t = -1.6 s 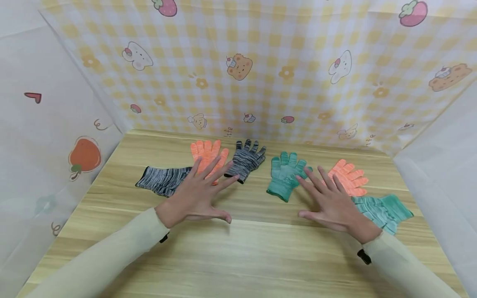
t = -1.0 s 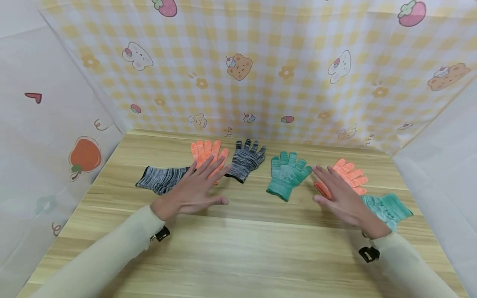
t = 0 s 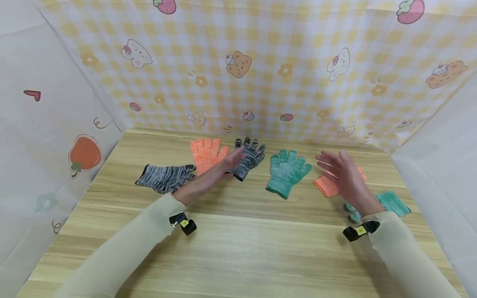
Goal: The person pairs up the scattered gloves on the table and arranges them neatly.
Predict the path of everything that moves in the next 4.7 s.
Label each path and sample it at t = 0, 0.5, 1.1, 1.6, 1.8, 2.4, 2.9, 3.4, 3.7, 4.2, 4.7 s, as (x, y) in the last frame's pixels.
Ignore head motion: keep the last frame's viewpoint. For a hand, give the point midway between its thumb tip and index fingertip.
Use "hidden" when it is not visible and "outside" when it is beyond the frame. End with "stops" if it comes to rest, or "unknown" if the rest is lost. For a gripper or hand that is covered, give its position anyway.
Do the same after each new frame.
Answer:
green knit glove: (285, 174) (285, 174) (285, 174) (285, 174) (285, 174) (286, 174) (285, 175) (285, 177) (286, 177) (286, 180) (284, 184)
left hand: (235, 152) (257, 155) (268, 170) (270, 175) (270, 177) (270, 181) (267, 181) (267, 184) (267, 188) (270, 190) (269, 192)
right hand: (327, 151) (315, 149) (305, 150) (301, 158) (300, 160) (299, 164) (299, 164) (298, 163) (299, 162) (301, 165) (300, 170)

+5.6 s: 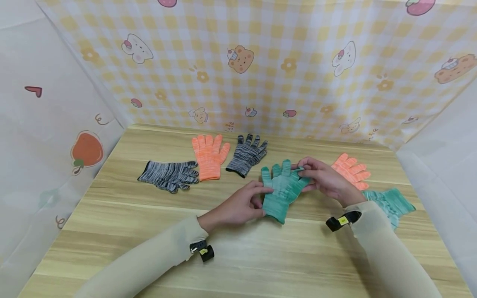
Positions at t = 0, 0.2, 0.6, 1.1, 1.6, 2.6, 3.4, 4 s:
green knit glove: (282, 190) (282, 192) (278, 192) (276, 197) (273, 200) stops
left hand: (267, 203) (266, 205) (264, 208) (261, 211) (260, 213) (259, 213) (255, 212) (247, 203)
right hand: (297, 171) (296, 172) (293, 173) (288, 177) (285, 178) (288, 180) stops

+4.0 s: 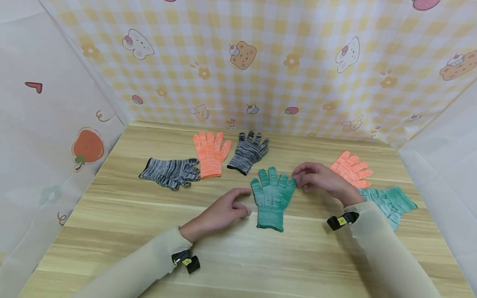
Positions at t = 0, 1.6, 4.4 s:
left hand: (248, 201) (273, 168) (323, 190)
right hand: (293, 177) (347, 168) unknown

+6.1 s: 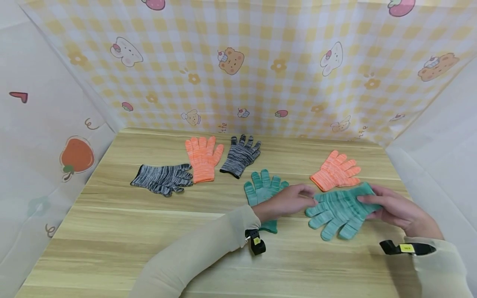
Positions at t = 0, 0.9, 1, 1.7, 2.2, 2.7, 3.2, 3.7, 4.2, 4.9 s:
green knit glove: (345, 209) (335, 198) (334, 197) (326, 186) (311, 189) (306, 196) (302, 195) (302, 199) (299, 203) (300, 203)
left hand: (316, 198) (309, 189) (307, 188) (295, 184) (302, 175) (292, 173) (290, 170) (288, 169) (288, 176) (281, 191)

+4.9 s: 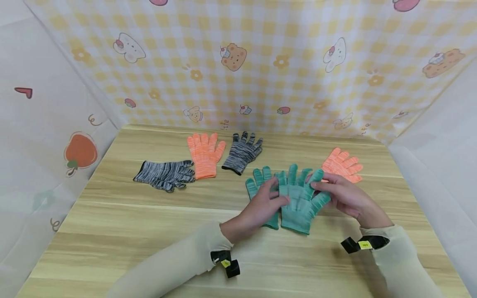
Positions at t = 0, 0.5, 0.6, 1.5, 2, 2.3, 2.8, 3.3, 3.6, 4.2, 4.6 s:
green knit glove: (301, 199) (296, 191) (295, 188) (277, 188) (278, 191) (276, 192) (274, 191) (271, 191) stops
left hand: (283, 188) (295, 192) (293, 189) (273, 181) (275, 183) (274, 185) (270, 184) (261, 184) (256, 185) (248, 189) unknown
right hand: (308, 185) (301, 180) (299, 179) (293, 172) (283, 173) (281, 176) (279, 173) (276, 171) stops

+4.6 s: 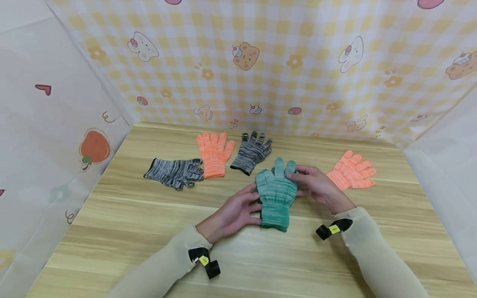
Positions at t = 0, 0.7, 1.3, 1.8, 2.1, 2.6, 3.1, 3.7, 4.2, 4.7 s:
right hand: (283, 173) (282, 175) (285, 177) (283, 178) (283, 176) (287, 173) (288, 174) (289, 176) (292, 178) (291, 174)

